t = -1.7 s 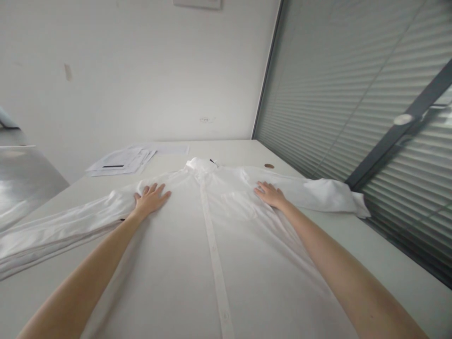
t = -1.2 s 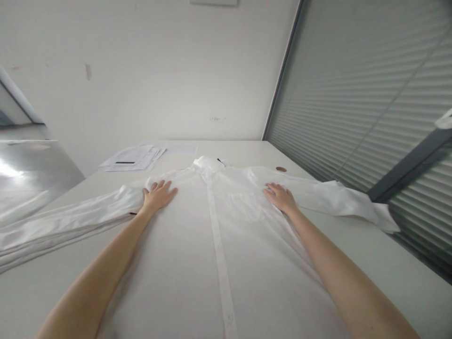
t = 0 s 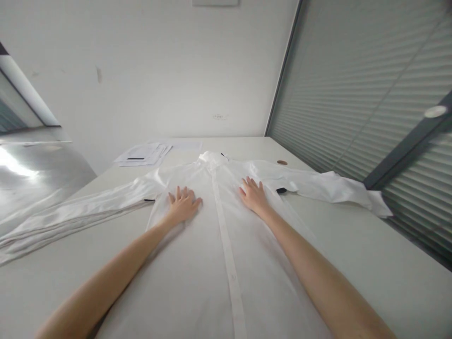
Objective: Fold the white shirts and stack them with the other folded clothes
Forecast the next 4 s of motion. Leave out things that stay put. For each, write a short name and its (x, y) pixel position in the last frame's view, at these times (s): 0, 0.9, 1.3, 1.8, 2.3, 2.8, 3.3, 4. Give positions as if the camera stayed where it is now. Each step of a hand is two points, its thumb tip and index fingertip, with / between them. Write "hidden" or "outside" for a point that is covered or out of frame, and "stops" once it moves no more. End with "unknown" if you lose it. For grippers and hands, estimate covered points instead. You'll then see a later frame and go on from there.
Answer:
left hand: (199, 200)/(194, 192) (205, 208)/(203, 196) (205, 211)/(203, 198) (205, 212)/(204, 199) (203, 213)/(203, 200) (191, 206)/(195, 204) stops
right hand: (239, 189)/(241, 180) (227, 199)/(229, 190) (230, 202)/(230, 192) stops

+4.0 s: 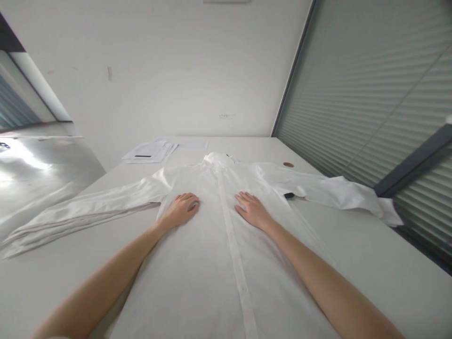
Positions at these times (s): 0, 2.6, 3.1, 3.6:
left hand: (196, 205)/(200, 203) (145, 194)/(143, 188) unknown
right hand: (236, 206)/(236, 196) (266, 190)/(265, 180) (319, 199)/(322, 194) (268, 184)/(268, 179)

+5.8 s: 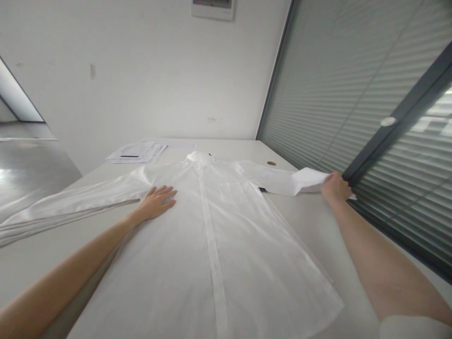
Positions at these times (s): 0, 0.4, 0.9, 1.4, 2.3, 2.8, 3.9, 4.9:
left hand: (174, 201)/(176, 192) (174, 201)/(176, 192) (170, 199)/(171, 182) (178, 204)/(186, 197) (140, 209)/(142, 215) (125, 241)/(132, 248) (133, 255)/(155, 248) (131, 257)/(150, 254)

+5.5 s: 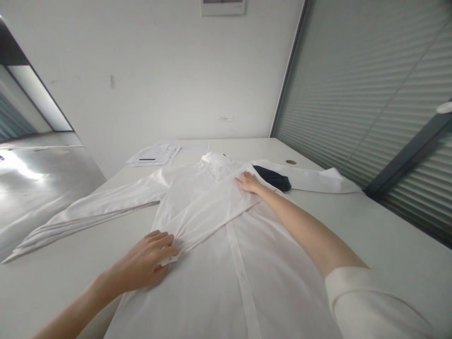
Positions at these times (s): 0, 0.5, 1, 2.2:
left hand: (163, 259)/(177, 258) (164, 262)/(176, 259) (172, 248)/(178, 248) (183, 232)/(180, 233)
right hand: (235, 179)/(241, 174) (238, 173)/(245, 169) (254, 192)/(257, 183) (195, 221)/(196, 222)

